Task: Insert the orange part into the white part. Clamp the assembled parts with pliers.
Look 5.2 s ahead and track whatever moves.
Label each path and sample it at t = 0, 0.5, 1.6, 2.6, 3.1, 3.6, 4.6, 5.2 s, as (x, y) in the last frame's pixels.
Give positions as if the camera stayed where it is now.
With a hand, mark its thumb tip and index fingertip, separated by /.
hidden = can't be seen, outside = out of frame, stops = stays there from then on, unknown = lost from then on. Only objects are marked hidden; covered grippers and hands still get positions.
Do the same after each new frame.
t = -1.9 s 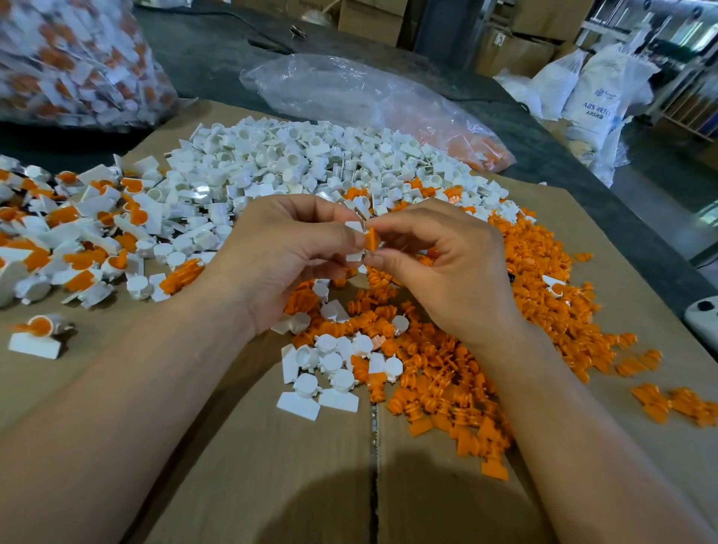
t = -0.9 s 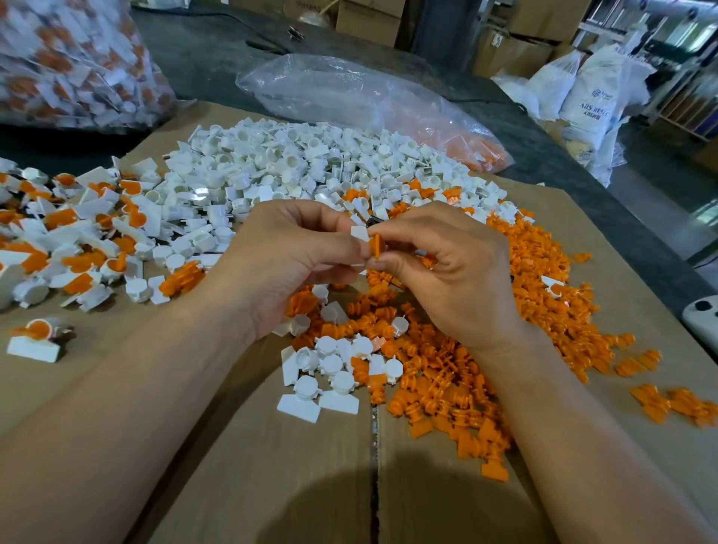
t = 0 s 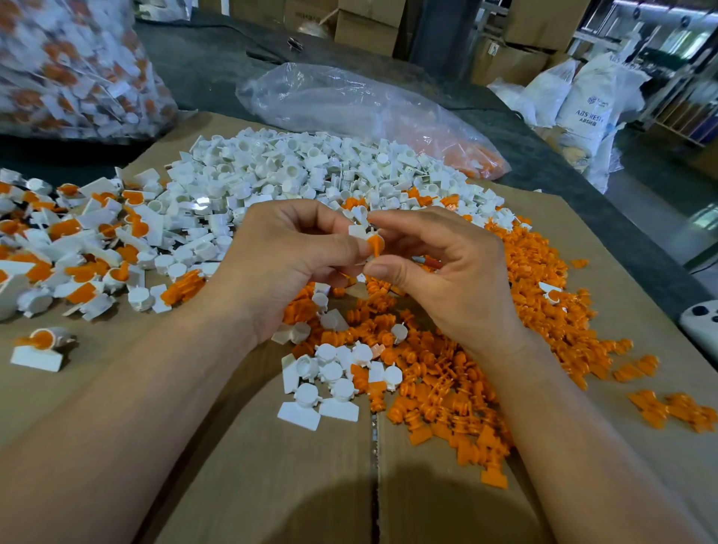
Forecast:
pliers with cloth-wrapped red and black handles: hidden hidden (416, 276) (420, 246) (425, 213) (392, 228) (383, 236) (380, 240)
small white plastic part: (360, 234) (358, 235) (350, 230) (339, 214) (321, 187) (315, 176) (312, 188) (310, 193)
small orange plastic part: (376, 245) (374, 248) (364, 238) (354, 220) (338, 187) (331, 176) (329, 188) (325, 194)
left hand: (370, 253)/(358, 246) (369, 260)/(358, 256) (360, 247)/(348, 250) (352, 225)/(334, 223) (338, 194)/(320, 189) (334, 185)/(319, 180) (331, 198)/(322, 190) (325, 201)/(317, 199)
right hand: (362, 260)/(379, 191) (365, 259)/(365, 217) (436, 236)/(447, 220) (436, 280)/(437, 230) (406, 232)/(418, 231) (382, 249)/(393, 221) (371, 266)/(399, 270) (366, 267)/(384, 265)

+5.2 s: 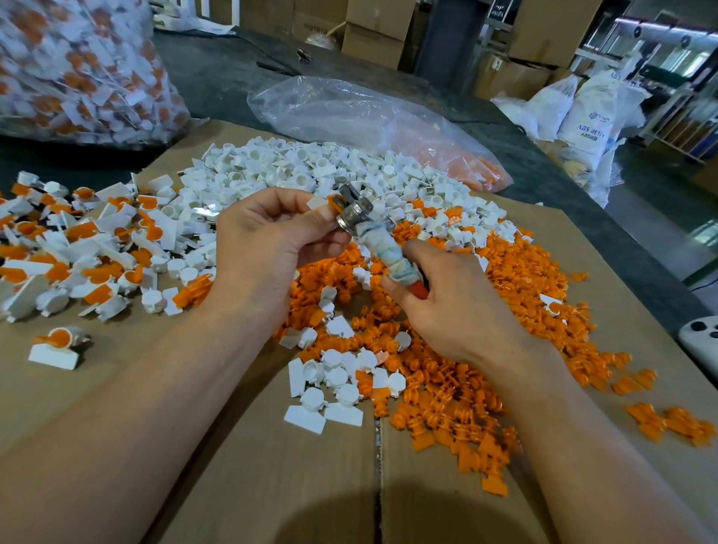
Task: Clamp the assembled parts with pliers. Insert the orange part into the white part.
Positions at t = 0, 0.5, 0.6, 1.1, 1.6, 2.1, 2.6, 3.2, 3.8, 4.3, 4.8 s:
pliers with cloth-wrapped red and black handles: (388, 251) (385, 249) (391, 246) (422, 243) (419, 269) (417, 270) (416, 270) (417, 268) (418, 273) (422, 282) (422, 282)
small white plastic part: (320, 204) (320, 200) (321, 199) (349, 229) (370, 255) (367, 258) (190, 180) hidden hidden hidden hidden
small orange plastic part: (334, 205) (334, 201) (336, 201) (360, 225) (381, 257) (379, 260) (183, 169) hidden hidden hidden hidden
small white plastic part: hidden hidden hidden hidden hidden hidden hidden hidden hidden (299, 207) (354, 233)
left hand: (334, 212)/(326, 210) (335, 208)/(327, 208) (336, 208)/(327, 208) (349, 222)/(352, 219) (369, 246)/(375, 246) (368, 249)/(371, 250) (182, 179)/(205, 171) (261, 193)/(271, 189) (267, 246)/(272, 235) (301, 200)/(307, 194) (359, 250)/(358, 217)
right hand: (372, 276)/(389, 275) (368, 276)/(390, 275) (373, 270)/(398, 270) (402, 265)/(443, 242) (391, 289)/(435, 252) (390, 291)/(435, 255) (390, 292)/(435, 249) (391, 294)/(431, 245) (390, 301)/(432, 246) (400, 252)/(404, 250) (384, 301)/(365, 273)

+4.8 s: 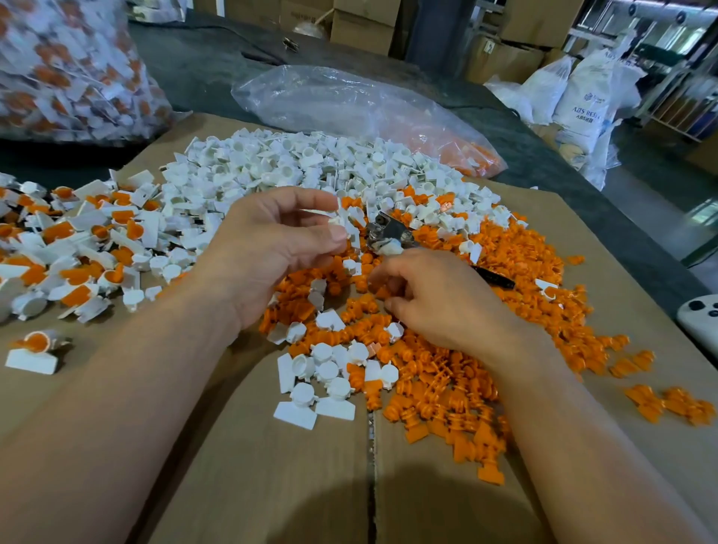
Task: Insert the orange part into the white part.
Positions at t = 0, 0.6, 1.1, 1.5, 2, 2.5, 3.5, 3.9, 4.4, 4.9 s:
small white plastic part: (341, 222) (364, 241) (365, 243) (361, 239) (362, 223) (352, 230) (352, 231) (353, 236) stops
small orange plastic part: hidden (383, 238) (376, 246) (376, 240) (376, 232) (367, 240) (368, 242) stops
left hand: (346, 239)/(345, 205) (371, 269)/(379, 230) (374, 271)/(379, 230) (374, 262)/(376, 220) (362, 245)/(367, 216) (364, 246)/(367, 228) (367, 251)/(360, 240) (363, 254)/(354, 245) (365, 258)/(356, 246) (367, 260)/(354, 245)
right hand: (377, 292)/(357, 264) (381, 236)/(379, 222) (374, 244)/(368, 229) (369, 243)/(365, 216) (368, 242)/(375, 197) (358, 250)/(359, 192) (354, 254)/(363, 207) (354, 258)/(361, 225) (350, 263)/(359, 223) (366, 259)/(357, 215)

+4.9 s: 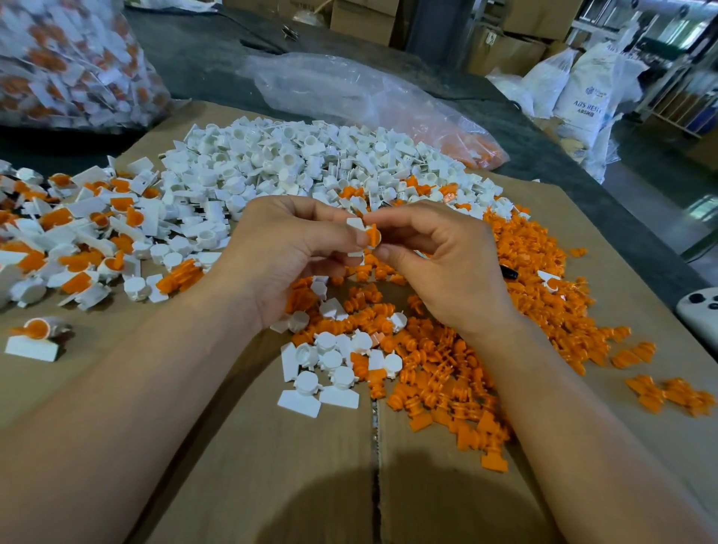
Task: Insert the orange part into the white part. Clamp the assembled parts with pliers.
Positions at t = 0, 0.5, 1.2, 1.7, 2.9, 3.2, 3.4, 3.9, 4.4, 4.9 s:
pliers with cloth-wrapped red and black handles: hidden hidden hidden hidden (417, 258) (417, 258) (419, 256) (425, 247) (453, 195) (400, 219)
small white plastic part: (357, 225) (356, 225) (358, 225) (358, 226) (347, 215) (346, 213) (347, 214) (342, 212) (332, 192) (318, 173)
small orange plastic part: (372, 236) (372, 233) (373, 234) (374, 236) (364, 223) (362, 221) (362, 222) (358, 219) (349, 195) (337, 174)
left hand: (371, 248)/(358, 232) (373, 246)/(356, 230) (374, 247)/(363, 234) (371, 246)/(365, 235) (362, 235)/(348, 220) (360, 232)/(348, 216) (362, 231)/(350, 218) (357, 230)/(344, 215) (351, 203)/(336, 191) (339, 182)/(323, 170)
right hand: (370, 248)/(362, 202) (362, 245)/(368, 193) (362, 245)/(366, 201) (364, 248)/(365, 211) (421, 252)/(434, 213) (408, 293)/(439, 217) (408, 288)/(437, 233) (430, 263)/(444, 216) (437, 208)/(453, 220) (382, 232)/(391, 217)

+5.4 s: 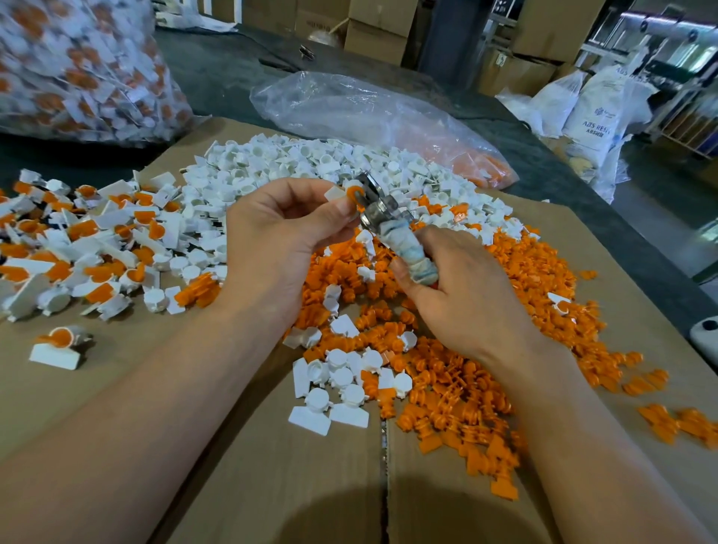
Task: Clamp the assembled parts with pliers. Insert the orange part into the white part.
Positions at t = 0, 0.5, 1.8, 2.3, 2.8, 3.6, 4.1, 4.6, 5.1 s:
pliers with cloth-wrapped red and black handles: (406, 245) (408, 249) (436, 236) (445, 254) (440, 265) (534, 300) stops
small white plastic part: (337, 195) (336, 198) (300, 183) hidden hidden hidden hidden hidden hidden
small orange plastic part: (355, 195) (353, 199) (291, 168) hidden hidden hidden hidden hidden hidden
small white plastic part: hidden hidden hidden hidden hidden hidden (355, 257) (373, 246) (368, 241)
left hand: (356, 205)/(345, 196) (354, 209)/(346, 200) (288, 175)/(284, 177) unknown
right hand: (386, 260)/(403, 255) (386, 266)/(398, 260) (417, 252)/(447, 234) (420, 272)/(459, 237) (411, 282)/(450, 232) (425, 230)/(437, 225) (383, 284)/(382, 266) (390, 272)/(390, 261) (392, 258)/(392, 236)

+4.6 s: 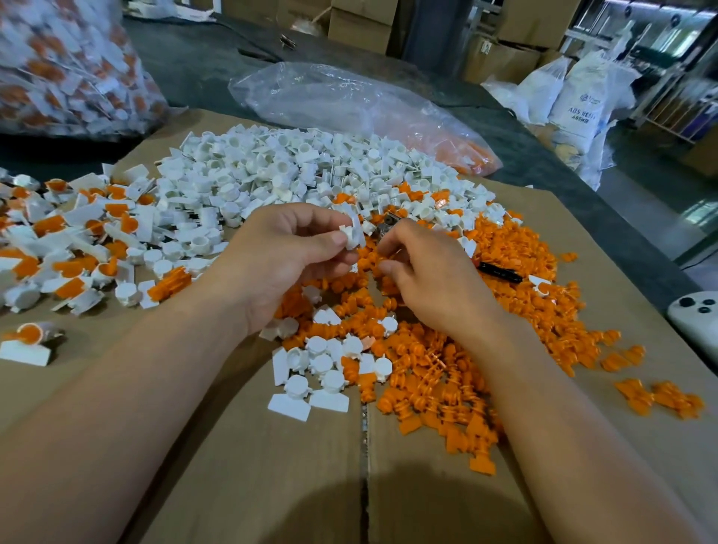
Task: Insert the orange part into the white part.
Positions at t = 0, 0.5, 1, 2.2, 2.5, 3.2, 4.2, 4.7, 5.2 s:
small orange plastic part: hidden (389, 240) (382, 229) (371, 241) (369, 240) (364, 237) (360, 234) (364, 232) (366, 235)
left hand: (343, 241)/(355, 227) (345, 241)/(358, 210) (351, 247)/(363, 225) (367, 258)/(365, 240) (365, 241)/(367, 228) (363, 243)/(375, 225) (355, 239)/(357, 226) (363, 241)/(360, 228) (361, 240)/(358, 232)
right hand: (372, 258)/(372, 248) (372, 244)/(370, 220) (378, 234)/(376, 215) (368, 241)/(368, 226) (364, 246)/(359, 219) (357, 242)/(360, 202) (353, 244)/(357, 196) (361, 239)/(362, 193) (355, 248)/(369, 185)

